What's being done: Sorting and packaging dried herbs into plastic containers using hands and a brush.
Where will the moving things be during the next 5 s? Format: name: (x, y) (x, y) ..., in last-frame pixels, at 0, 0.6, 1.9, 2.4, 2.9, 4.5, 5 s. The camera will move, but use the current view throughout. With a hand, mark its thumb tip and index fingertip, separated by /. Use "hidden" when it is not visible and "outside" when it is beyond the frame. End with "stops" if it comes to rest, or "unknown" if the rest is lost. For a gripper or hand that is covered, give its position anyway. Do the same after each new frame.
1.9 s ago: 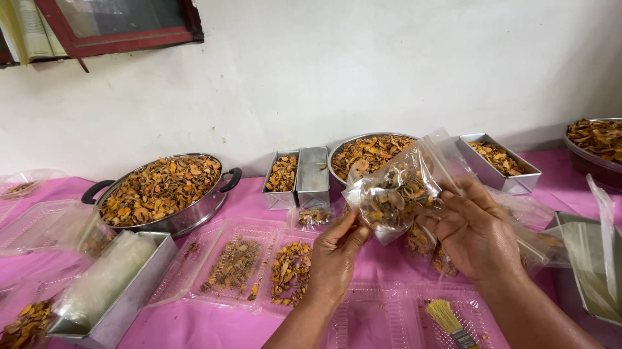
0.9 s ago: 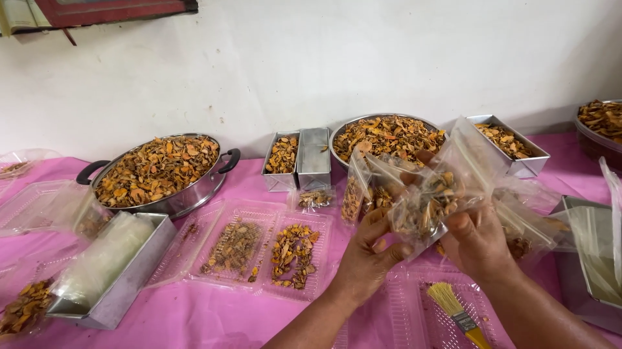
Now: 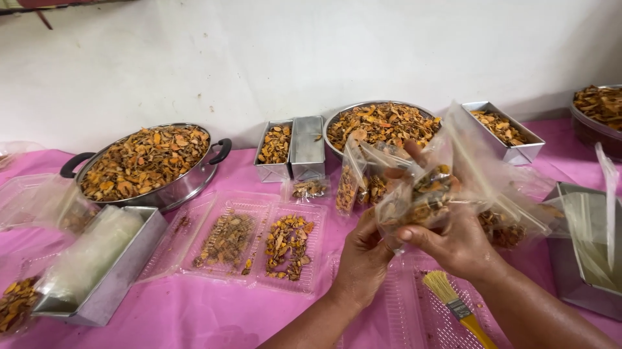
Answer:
zip bag of dried herbs: (428, 192) (437, 161) (393, 200) (392, 207) stops
yellow-handled brush: (458, 308) (458, 308) (458, 308) (446, 316) (485, 318) hidden hidden
empty clear clamshell container: (413, 302) (413, 302) (413, 302) (396, 328) (407, 331) (180, 221) (188, 240)
left hand: (402, 235)/(407, 209) (380, 228)/(377, 199) unknown
right hand: (399, 232)/(399, 168) (435, 167)/(444, 114) (383, 208)/(388, 183) (441, 324)/(433, 291) (506, 336)/(478, 299) unknown

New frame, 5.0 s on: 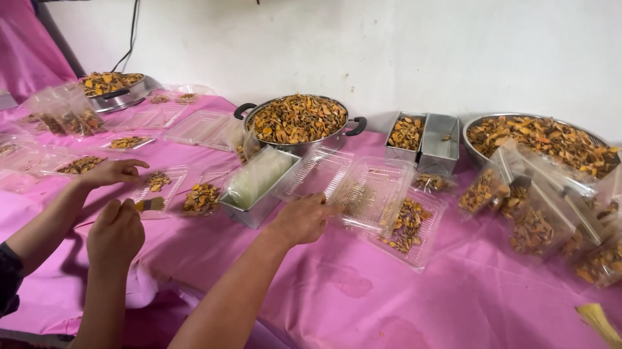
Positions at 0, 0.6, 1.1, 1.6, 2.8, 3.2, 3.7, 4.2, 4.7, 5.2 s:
yellow-handled brush: hidden (550, 344) (404, 267) outside outside (602, 325) (598, 348) (585, 332) (619, 331) outside
empty clear clamshell container: (345, 186) (350, 185) (340, 170) (347, 183) (353, 201) stops
clear clamshell container with dried herbs: (384, 217) (384, 217) (376, 209) (427, 301) (495, 325) (498, 320) (493, 322) (493, 322) (493, 323) (499, 321)
left hand: (326, 219)/(340, 213) (326, 198)/(345, 192) (315, 188)/(329, 184) (322, 202)/(336, 195) (455, 281)/(490, 274) outside outside outside outside outside

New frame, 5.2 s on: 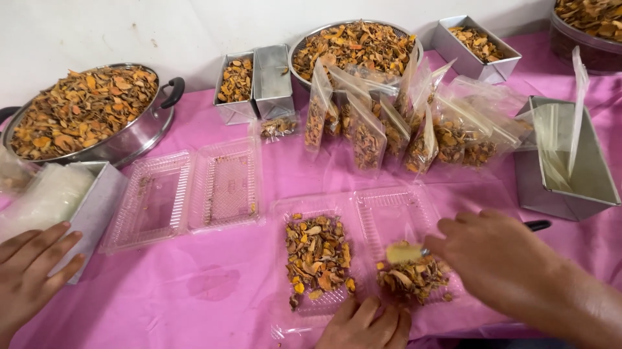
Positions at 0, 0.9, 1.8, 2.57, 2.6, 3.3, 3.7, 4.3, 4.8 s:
yellow-handled brush: (428, 250) (443, 242) (519, 262) (494, 271) (494, 272) (494, 265) (494, 261) (532, 261) (518, 260)
round orange herb slice: hidden hidden hidden hidden hidden (433, 257) (400, 217) (386, 210) (377, 206)
left hand: (400, 312)/(401, 311) (398, 321)/(402, 313) (416, 300)/(420, 300) (411, 270)/(418, 273) (414, 271)/(419, 270) (425, 267)/(420, 258) (405, 227)/(400, 228) (389, 251)/(382, 253) (377, 299)/(390, 302)
right hand: (470, 247)/(421, 237) (480, 241)/(454, 242) (539, 270)/(511, 252) (514, 291)/(488, 262) (516, 290)/(489, 261) (509, 281)/(490, 255) (512, 277)/(487, 252) (543, 286)/(532, 236) (553, 303)/(533, 264)

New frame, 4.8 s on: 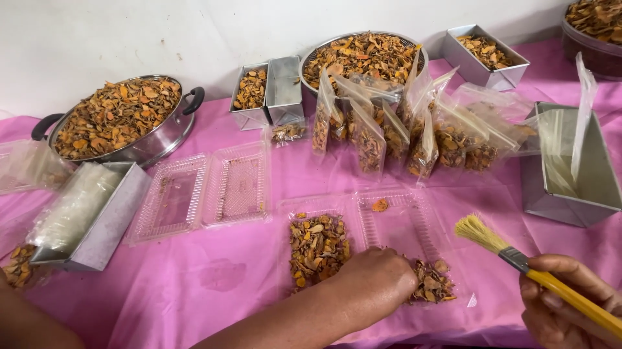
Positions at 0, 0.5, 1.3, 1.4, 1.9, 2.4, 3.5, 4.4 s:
yellow-handled brush: (515, 259) (491, 272) (321, 296) (299, 301) (405, 340) (441, 298) (356, 223) (367, 226)
clear clamshell container with dried herbs: (359, 248) (359, 248) (361, 254) (357, 257) (360, 277) (360, 277) (362, 275) (389, 281)
left hand: (376, 294)/(388, 297) (386, 263)/(390, 276) (253, 338)/(268, 310) (240, 345)/(250, 324) outside/(268, 312) outside/(281, 305) outside (326, 325)/(329, 332)
right hand: (549, 302)/(529, 263) (513, 280)/(509, 276) (313, 342)/(317, 315) (294, 338)/(290, 318) outside/(424, 320) (439, 341)/(422, 311) (383, 232)/(360, 235) (370, 235)/(357, 222)

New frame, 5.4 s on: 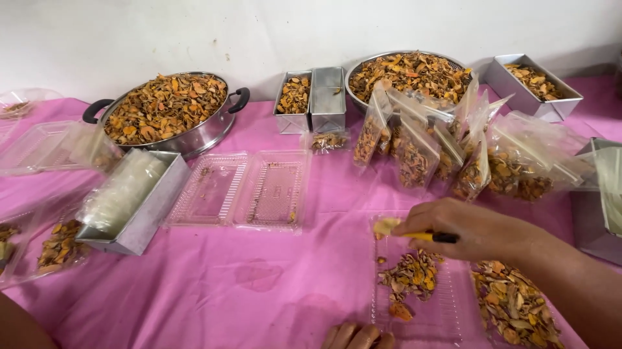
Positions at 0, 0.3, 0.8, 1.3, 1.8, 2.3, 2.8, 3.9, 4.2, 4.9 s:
yellow-handled brush: (406, 232) (402, 224) (396, 231) (437, 240) (437, 239) (427, 231) (443, 223) (431, 275) (412, 255) (421, 290)
left hand: (387, 339)/(386, 335) (383, 332)/(385, 337) (379, 330)/(386, 338) (390, 331)/(384, 340) (380, 337)/(381, 348) (381, 338)/(383, 348) (383, 340)/outside (382, 336)/(385, 340) (383, 324)/(390, 328) (399, 336)/(389, 338)
right hand: (406, 245)/(392, 234) (411, 237)/(404, 242) (397, 242)/(382, 238) (448, 253)/(433, 254) (450, 248)/(428, 244) (441, 239)/(421, 237) (454, 234)/(434, 226) (440, 284)/(424, 282) (411, 267)/(412, 269) (431, 304)/(417, 302)

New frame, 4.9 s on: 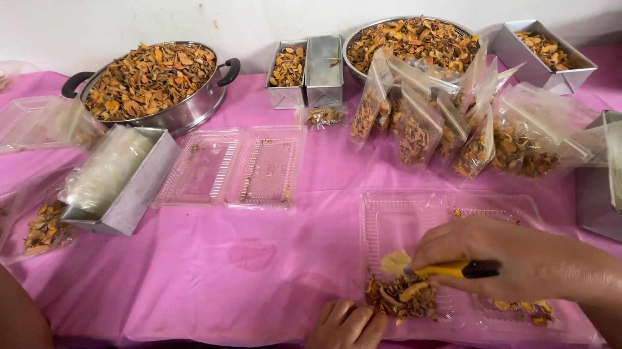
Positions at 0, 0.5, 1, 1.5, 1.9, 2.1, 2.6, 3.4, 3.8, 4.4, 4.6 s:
yellow-handled brush: (414, 269) (433, 237) (446, 257) (455, 267) (488, 293) (483, 306) (482, 313) (548, 301) (544, 305) (554, 305) (546, 305)
thin yellow herb sliver: hidden hidden hidden hidden hidden hidden (423, 272) (404, 229) (397, 212) stops
left hand: (390, 313)/(381, 316) (398, 315)/(380, 317) (381, 311)/(383, 317) (382, 322)/(384, 317) (395, 309)/(398, 297) (391, 295)/(399, 288) (426, 276)/(430, 275) (405, 222)/(396, 229) (414, 284)/(420, 293) (410, 274)/(427, 282) (409, 274)/(429, 280)
right hand: (424, 284)/(410, 282) (445, 250)/(433, 244) (455, 272)/(441, 268) (486, 295)/(464, 272) (509, 325)/(503, 296) (508, 341)/(496, 309) (499, 327)/(494, 304) (584, 324)/(564, 292) (582, 332)/(560, 298) (593, 328)/(574, 300) (583, 329)/(564, 297)

